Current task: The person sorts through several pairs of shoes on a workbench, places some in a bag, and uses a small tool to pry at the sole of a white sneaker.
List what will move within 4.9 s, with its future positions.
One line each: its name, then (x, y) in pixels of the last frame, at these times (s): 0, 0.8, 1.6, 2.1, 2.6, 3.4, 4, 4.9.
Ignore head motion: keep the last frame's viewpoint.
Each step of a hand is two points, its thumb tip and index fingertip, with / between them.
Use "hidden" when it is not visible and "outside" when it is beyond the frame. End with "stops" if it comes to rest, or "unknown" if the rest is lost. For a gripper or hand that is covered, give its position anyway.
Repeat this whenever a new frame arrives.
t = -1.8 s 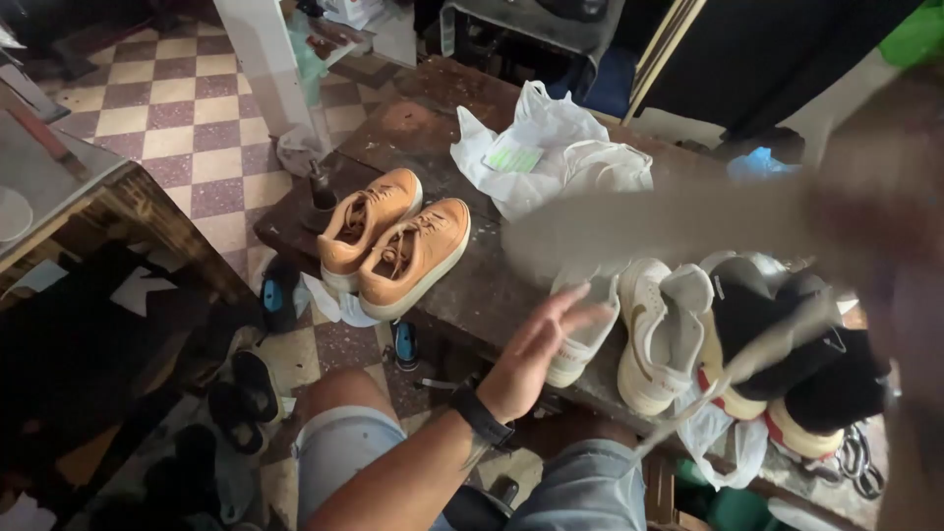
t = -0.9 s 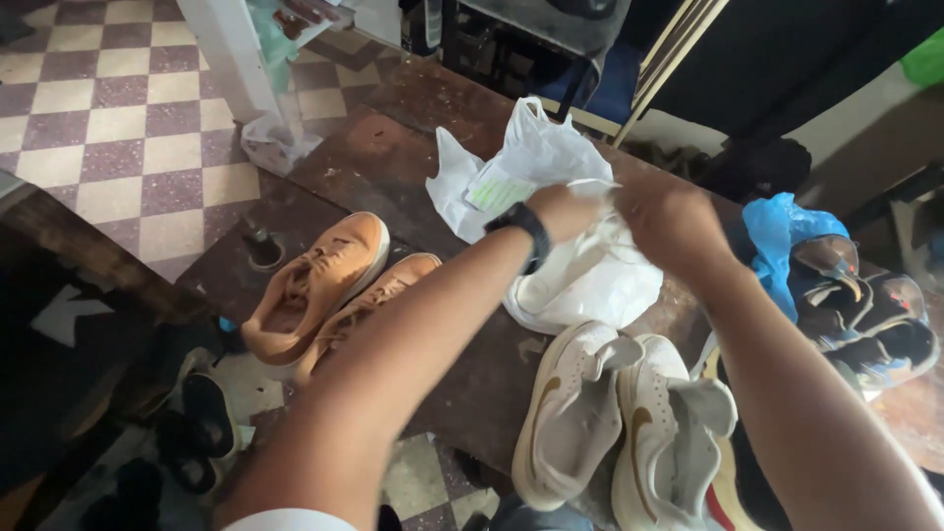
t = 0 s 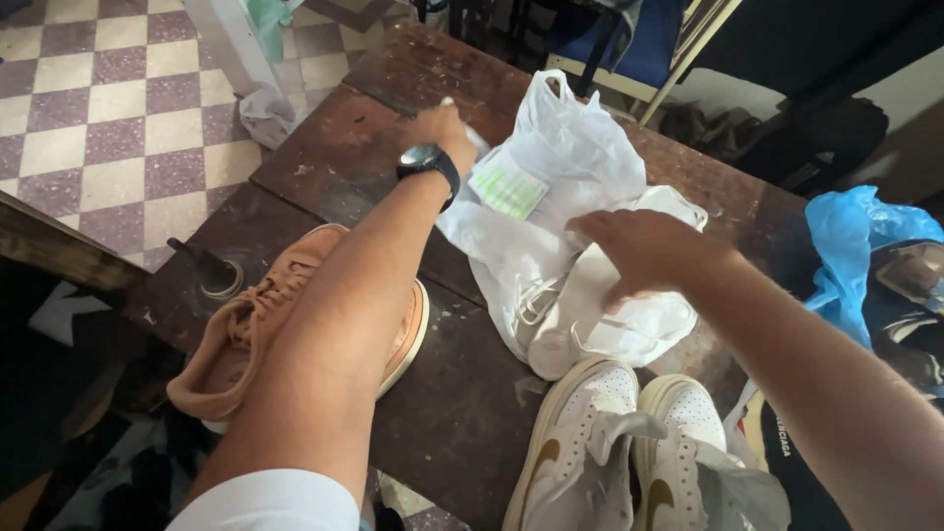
white plastic bag with green label: (553, 221) (534, 225) hidden hidden (713, 368) (668, 234) (647, 261) (647, 261)
white insoles and laces: (587, 295) (732, 159) hidden hidden hidden hidden hidden hidden
white sneaker with gold swoosh: (578, 454) (578, 454) (578, 454) (578, 454) (578, 454) (578, 454) (565, 441) outside
left hand: (457, 137)/(451, 139) outside unknown
right hand: (609, 314)/(581, 234) (763, 197)/(768, 177) unknown

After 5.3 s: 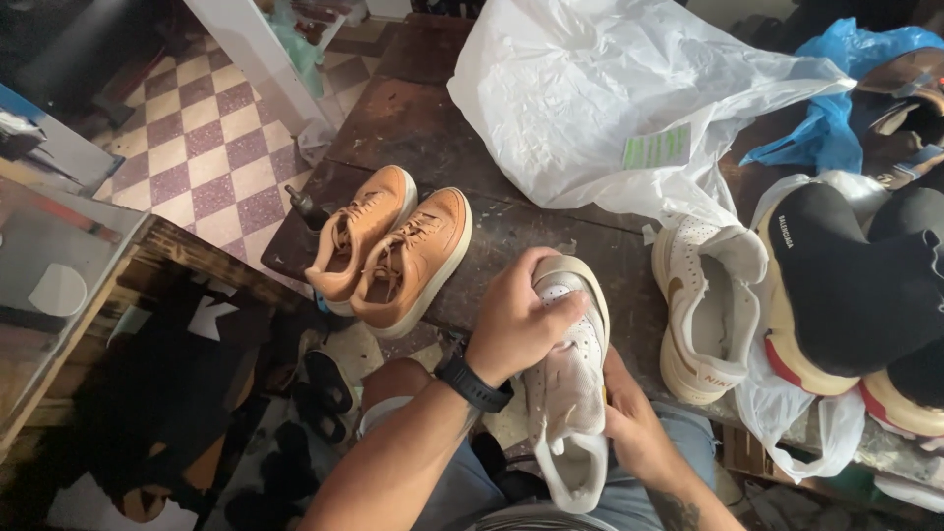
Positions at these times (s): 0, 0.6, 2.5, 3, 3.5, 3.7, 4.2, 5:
white sneaker with gold swoosh: (568, 383) (558, 338) hidden (665, 530) outside outside (581, 507) (579, 520)
screwdriver with black and orange handle: hidden hidden hidden hidden hidden (707, 527) (661, 476) (678, 453)
left hand: (580, 298)/(562, 260) (562, 271)/(549, 233) unknown
right hand: (577, 404)/(573, 329) (625, 425)/(622, 367) outside unknown

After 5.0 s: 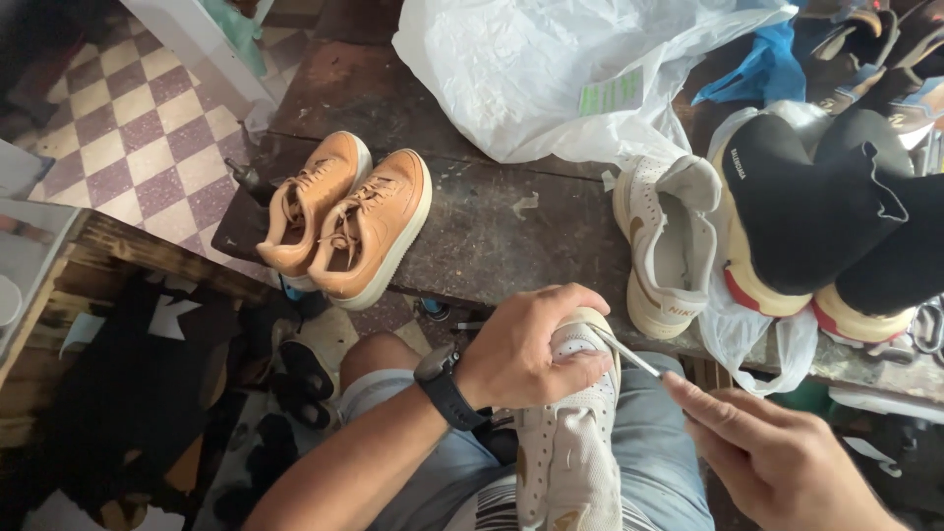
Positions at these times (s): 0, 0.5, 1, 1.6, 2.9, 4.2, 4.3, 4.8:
white sneaker with gold swoosh: (571, 440) (579, 442) (570, 445) (570, 444) (551, 447) (550, 450) (551, 451) (559, 454)
screwdriver with black and orange handle: (661, 376) (663, 370) (688, 364) (659, 389) (629, 415) (615, 430) (611, 435) (638, 418)
left hand: (602, 363)/(605, 313) (606, 360)/(599, 309) (608, 382)/(610, 323) (614, 374)/(604, 316) (553, 360)/(567, 317) (539, 357)/(549, 306) (537, 357)/(547, 305) (555, 365)/(565, 313)
right hand: (699, 433)/(669, 382) (712, 431)/(672, 371) (737, 400)/(686, 364) (702, 456)/(666, 386) (662, 492)/(639, 409) (642, 506)/(624, 427) (635, 509)/(620, 435) (664, 481)/(626, 406)

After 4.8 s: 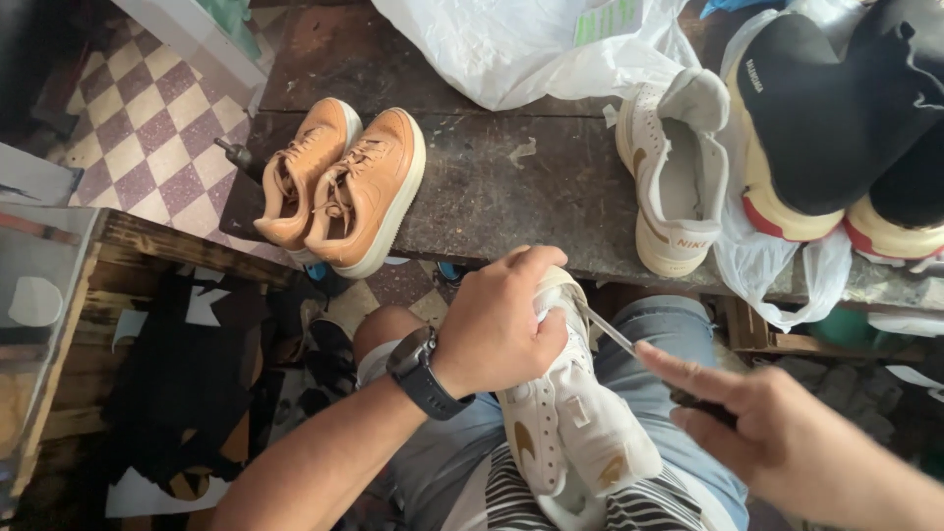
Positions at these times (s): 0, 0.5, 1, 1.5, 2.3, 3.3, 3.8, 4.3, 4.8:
white sneaker with gold swoosh: (563, 401) (557, 405) (555, 400) (556, 403) (543, 404) (554, 413) (546, 413) (551, 425) (532, 412)
screwdriver with black and orange handle: (649, 361) (658, 333) (640, 344) (629, 350) (625, 344) (640, 315) (614, 371) (625, 328) (603, 357)
left hand: (554, 312)/(562, 259) (566, 325)/(572, 275) (555, 323)/(570, 276) (553, 321)/(563, 274) (553, 314)/(565, 288) (575, 346)/(590, 309) (568, 346)/(575, 300) (575, 367)/(590, 318) (547, 337)/(562, 297)
right hand: (679, 422)/(636, 350) (726, 376)/(654, 328) (717, 407)/(654, 345) (668, 411)/(626, 340) (679, 402)/(631, 342) (728, 325)/(633, 325) (631, 430)/(599, 348) (725, 332)/(620, 325) (637, 409)/(594, 338)

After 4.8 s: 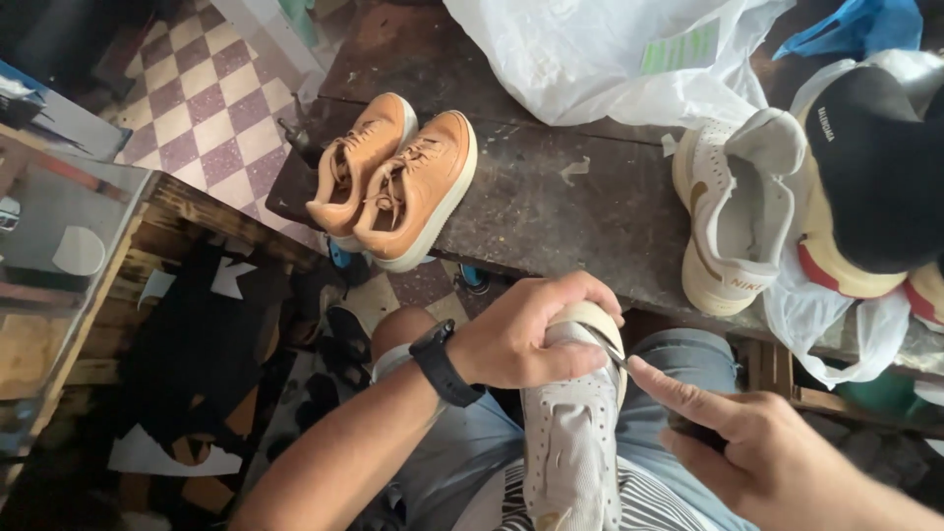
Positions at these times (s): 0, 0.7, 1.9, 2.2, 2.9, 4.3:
white sneaker with gold swoosh: (572, 428) (582, 444) (578, 440) (536, 405) (550, 402) (543, 413)
screwdriver with black and orange handle: (643, 383) (682, 334) (656, 358) (705, 321) (598, 218) (598, 218)
left hand: (597, 356)/(615, 317) (617, 385)/(645, 339) (595, 358)/(641, 313) (500, 297)/(550, 290) (517, 273)/(548, 276) (520, 298)/(544, 314)
right hand: (670, 440)/(634, 363) (768, 343)/(660, 347) (741, 403)/(667, 349) (713, 371)/(680, 296) (549, 348)/(549, 278) (524, 384)/(527, 320)

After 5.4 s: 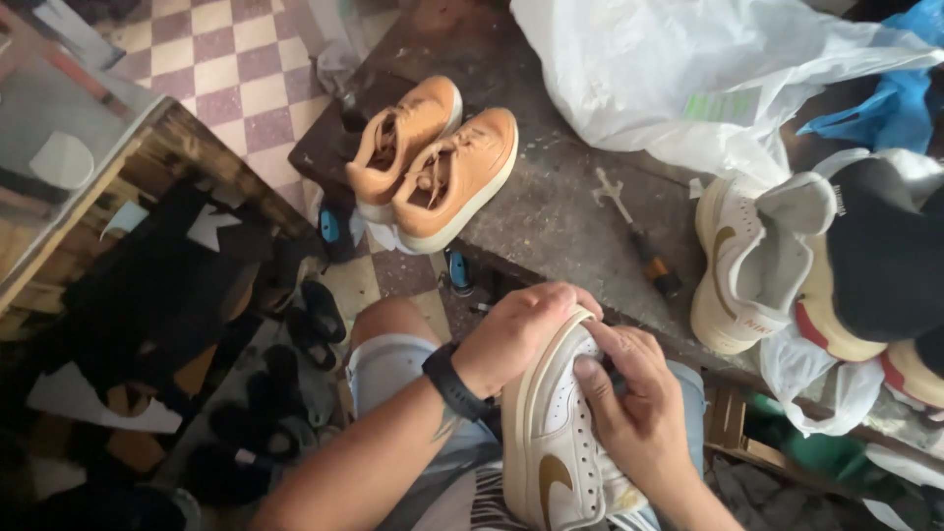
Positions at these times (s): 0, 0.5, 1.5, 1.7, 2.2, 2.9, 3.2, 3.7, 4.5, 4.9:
white sneaker with gold swoosh: (558, 428) (541, 381) (554, 289) (572, 269) (606, 248) (574, 239) (569, 238) (570, 223) stops
screwdriver with black and orange handle: (640, 239) (640, 239) (691, 388) (675, 379) (685, 326) (670, 329) (658, 327) (621, 345) (636, 332) (608, 343)
left hand: (570, 285)/(593, 310) (563, 298)/(551, 261) (641, 258)/(644, 215) (656, 271)/(664, 244) (604, 279)/(611, 227) (592, 277)/(597, 252) (593, 280)/(601, 250) (603, 295)/(606, 247) (618, 282)/(601, 250) (617, 274)/(600, 249)
right hand: (581, 361)/(586, 320) (630, 295)/(624, 263) (687, 438)/(693, 382) (670, 425)/(678, 368) (693, 386)/(690, 326) (721, 377)/(674, 321) (722, 380)/(672, 326) (635, 396)/(631, 350) (658, 389)/(642, 342) (613, 389)/(615, 349)

